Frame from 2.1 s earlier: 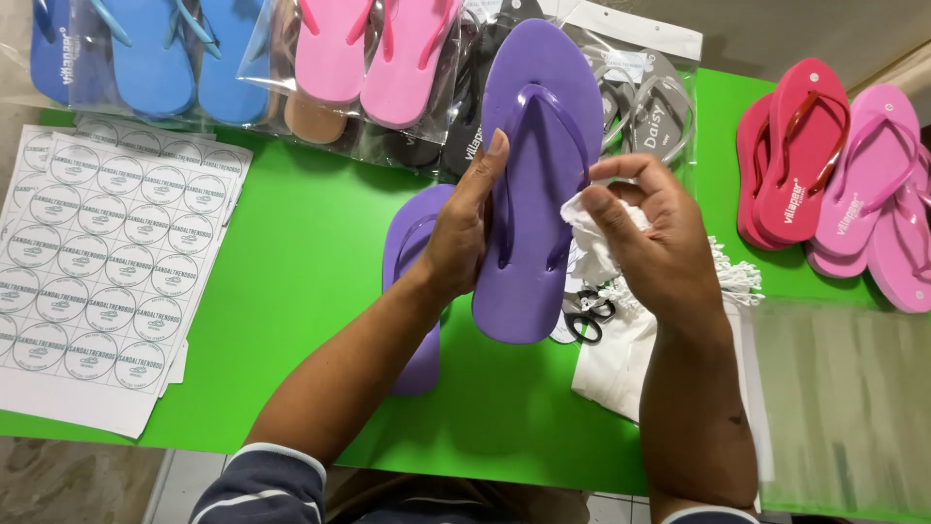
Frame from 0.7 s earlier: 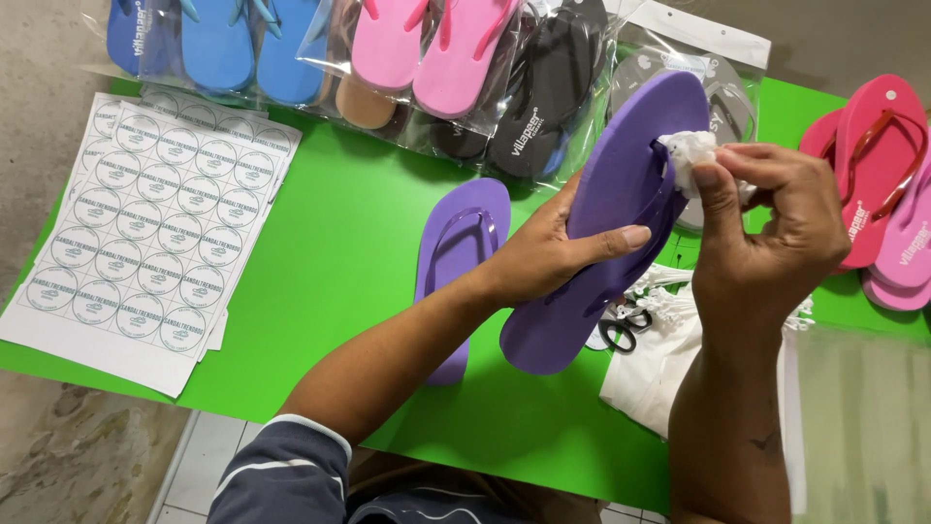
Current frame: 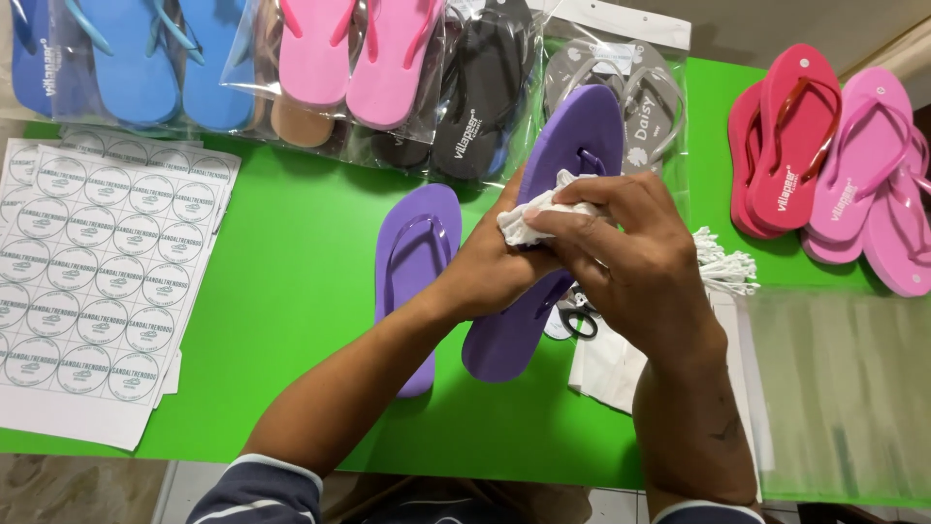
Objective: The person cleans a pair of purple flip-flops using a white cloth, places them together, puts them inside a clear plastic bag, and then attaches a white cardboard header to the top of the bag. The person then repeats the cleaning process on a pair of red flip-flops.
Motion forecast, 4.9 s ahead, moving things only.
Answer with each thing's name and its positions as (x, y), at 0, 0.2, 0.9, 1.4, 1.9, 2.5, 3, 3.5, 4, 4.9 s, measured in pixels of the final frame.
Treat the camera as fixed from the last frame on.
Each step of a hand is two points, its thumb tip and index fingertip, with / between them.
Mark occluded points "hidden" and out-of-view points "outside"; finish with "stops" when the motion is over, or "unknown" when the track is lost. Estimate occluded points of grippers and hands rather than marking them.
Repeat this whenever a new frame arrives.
purple flip-flop: (550, 240) (548, 246) (560, 251) (563, 257) (562, 236) (507, 181) (550, 212) (523, 192) (534, 215) (465, 164)
crumpled white cloth: (535, 218) (543, 207) (615, 188) (617, 164) (656, 139) (569, 181) (652, 163) (569, 186) (574, 206) (479, 248)
left hand: (570, 254)/(543, 158) (585, 260)/(582, 200) (591, 272)/(577, 177) (592, 282)/(589, 180) (596, 271)/(590, 184) (531, 190)/(504, 140) (567, 220)/(559, 156) (532, 183)/(530, 138) (544, 189)/(555, 152) (452, 126)/(452, 85)
right hand: (552, 221)/(534, 214) (565, 206)/(555, 193) (625, 204)/(645, 172) (615, 169)/(635, 141) (651, 145)/(675, 129) (557, 196)/(570, 174) (637, 158)/(667, 146) (563, 199)/(579, 187) (565, 210)/(569, 184) (495, 251)/(494, 234)

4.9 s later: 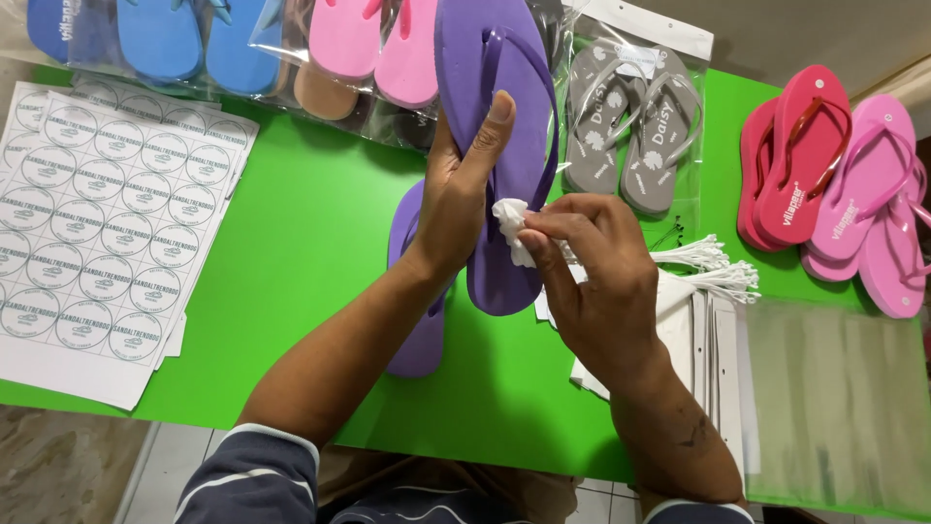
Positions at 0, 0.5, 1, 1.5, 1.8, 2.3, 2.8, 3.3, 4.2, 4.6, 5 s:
purple flip-flop: (506, 146) (478, 128) (484, 140) (482, 136) (502, 147) (539, 165) (559, 231) (536, 180) (533, 179) (545, 204) (519, 149)
crumpled white cloth: (515, 230) (490, 278) (470, 278) (505, 274) (543, 244) (642, 196) (652, 135) (580, 179) (571, 213) (622, 186) (553, 273)
left hand: (503, 104)/(499, 66) (462, 81)/(448, 35) (471, 79)/(470, 37) (468, 77)/(467, 36) (512, 110)/(504, 58) (551, 188)/(556, 105) (563, 253)/(601, 186) (542, 209)/(560, 140) (534, 215)/(559, 150) (543, 234)/(583, 160) (529, 181)/(534, 124)
right hand: (532, 234)/(530, 218) (509, 301)/(506, 278) (493, 289)/(475, 277) (518, 287)/(503, 267) (554, 246)/(566, 160) (653, 198)/(662, 172) (637, 158)/(657, 128) (576, 199)/(581, 182) (573, 224)/(570, 209) (617, 189)/(628, 179) (562, 284)/(553, 271)

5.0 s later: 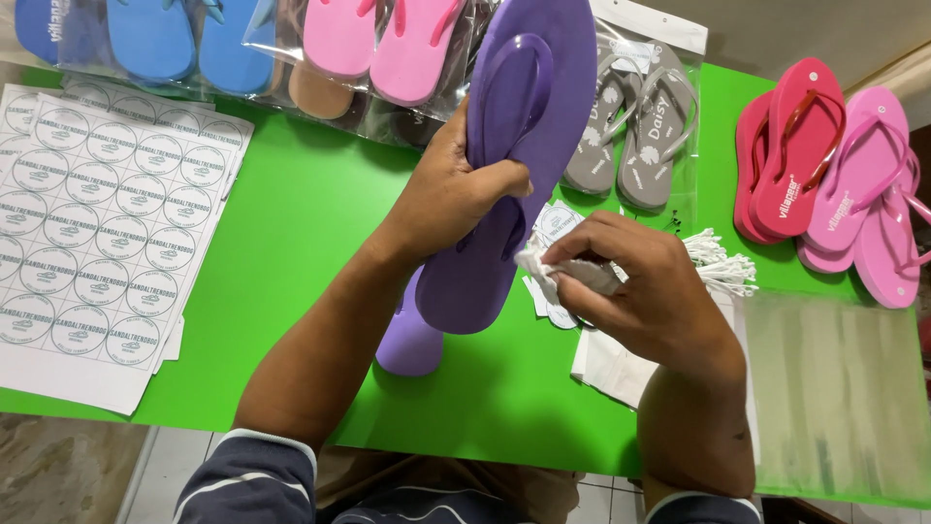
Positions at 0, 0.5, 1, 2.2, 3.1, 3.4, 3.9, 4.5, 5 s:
purple flip-flop: (516, 146) (477, 121) (490, 129) (567, 233) (513, 150) (495, 137) (464, 127) (586, 209) (582, 210)
crumpled white cloth: (553, 269) (509, 277) (495, 260) (721, 162) (529, 248) (487, 277) (576, 277) (629, 266) (629, 266)
left hand: (527, 177)/(532, 120) (503, 126)/(487, 86) (521, 137)/(498, 94) (573, 266)/(615, 205) (529, 173)/(530, 123) (511, 152)/(503, 76) (483, 118)/(454, 87) (569, 180)/(597, 142) (577, 162)/(579, 147)
right hand: (562, 280)/(553, 267) (501, 293)/(498, 272) (490, 276)/(493, 254) (721, 164)/(752, 153) (524, 259)/(531, 236) (486, 291)/(485, 270) (568, 290)/(576, 262) (658, 165)/(630, 156) (638, 170)/(642, 157)

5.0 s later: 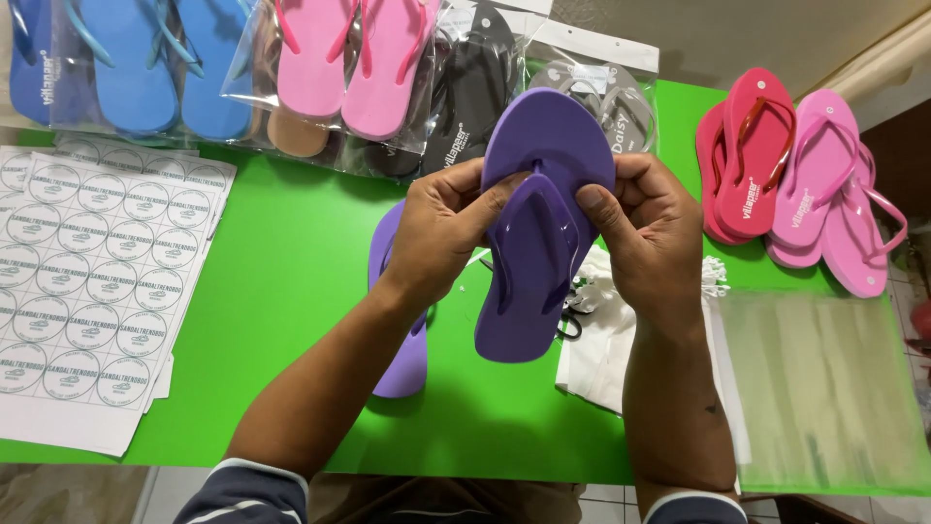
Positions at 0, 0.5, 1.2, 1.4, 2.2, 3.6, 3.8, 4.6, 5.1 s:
purple flip-flop: (537, 226) (531, 218) (518, 354) (513, 343) (463, 324) stops
purple flip-flop: (393, 284) (393, 284) (393, 284) (407, 300) (379, 329) stops
thin black tag fastener: hidden hidden hidden hidden hidden hidden hidden (725, 227) (589, 277)
left hand: (528, 182)/(529, 168) (505, 166)/(516, 172) (447, 224)/(459, 165) (401, 254)/(396, 212) (389, 330)/(348, 268) (364, 306)/(329, 269) (364, 307)/(330, 268) (366, 309)/(333, 272) (385, 320)/(364, 302)
right hand: (583, 185)/(587, 173) (547, 243)/(606, 180) (550, 356)/(557, 319) (547, 348)/(554, 315) (469, 338)/(493, 297) (668, 229)/(668, 227) (658, 235)/(664, 241) (752, 210)/(754, 215) (608, 273)/(612, 266)

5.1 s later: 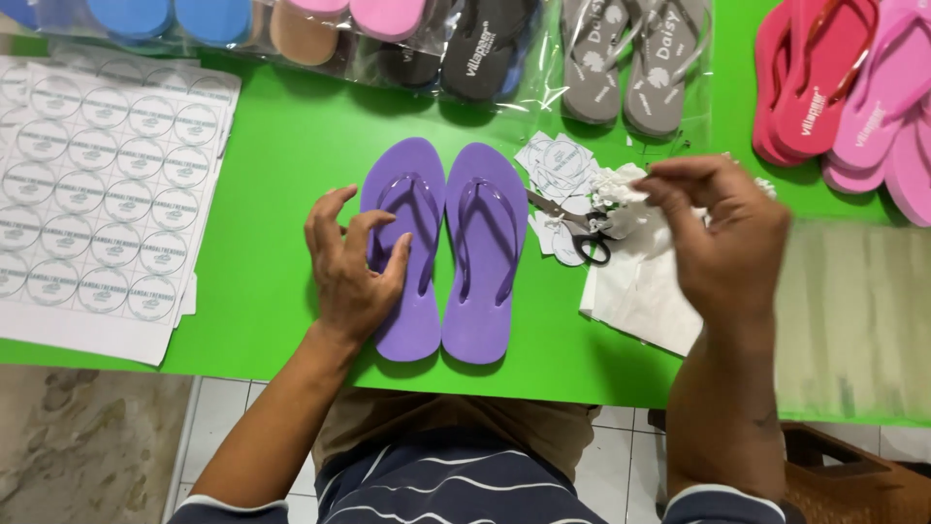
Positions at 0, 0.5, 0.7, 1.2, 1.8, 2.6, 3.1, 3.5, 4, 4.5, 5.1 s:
thin black tag fastener: (628, 186) (448, 226) (458, 230) (454, 216) (492, 211) (486, 201) (482, 201) (481, 204) (479, 205) stops
left hand: (406, 239)/(385, 219) (443, 227)/(435, 209) (454, 228)/(450, 218) (425, 214)/(415, 213) (483, 212)/(482, 205) (476, 204)/(481, 197) (471, 203)/(479, 194) (473, 201)/(482, 193) (476, 203)/(479, 201) (470, 206)/(471, 210) (464, 198)/(466, 204)
right hand: (650, 181)/(655, 174) (468, 218)/(468, 223) (469, 223)/(477, 229) (497, 218)/(515, 221) (497, 211)/(503, 208) (495, 205)/(502, 200) (489, 205)/(495, 202) (489, 205)/(494, 202) (483, 202)/(486, 203) (482, 208)/(504, 203) (479, 201)/(480, 201)

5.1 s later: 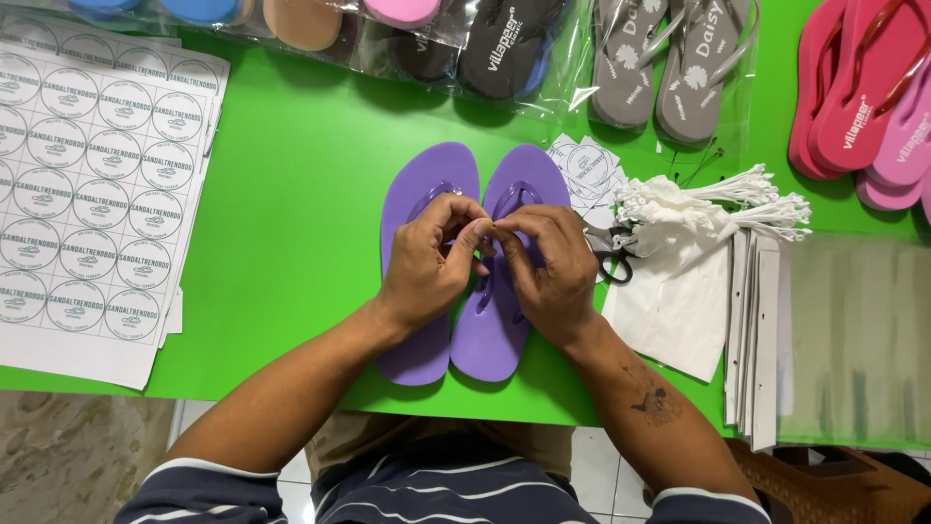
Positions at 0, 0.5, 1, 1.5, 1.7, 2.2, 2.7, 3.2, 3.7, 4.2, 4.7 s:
purple flip-flop: (503, 265) (503, 265) (511, 266) (525, 178) (556, 77) (531, 72) (531, 72) (531, 72) (531, 72) (599, 62) (597, 110)
purple flip-flop: (423, 263) (423, 263) (425, 268) (420, 190) (434, 83) (447, 87) (436, 86) (436, 86) (436, 86) (487, 66) (475, 111)
clear plastic bag with white header: (847, 342) (847, 342) (847, 342) (847, 342) (847, 342) (880, 357) (685, 336) (373, 291) (390, 320) stops
left hand: (485, 219)/(486, 224) (489, 222)/(488, 225) (489, 246)/(484, 190) (479, 172)/(490, 126) (506, 63)/outside (508, 114)/(461, 56) (279, 156)/(252, 125) (271, 297)/(204, 220) (424, 145)/(341, 84) (462, 115)/(460, 89) (506, 239)/(466, 205)
right hand: (501, 222)/(502, 223) (503, 225)/(502, 224) (561, 237)/(560, 230) (772, 340)/(781, 339) (767, 343)/(837, 337) (793, 361)/(780, 351) (566, 372)/(549, 365) (501, 320)/(472, 328) (533, 160)/(568, 132) (595, 147)/(606, 138) (577, 216)/(586, 198)

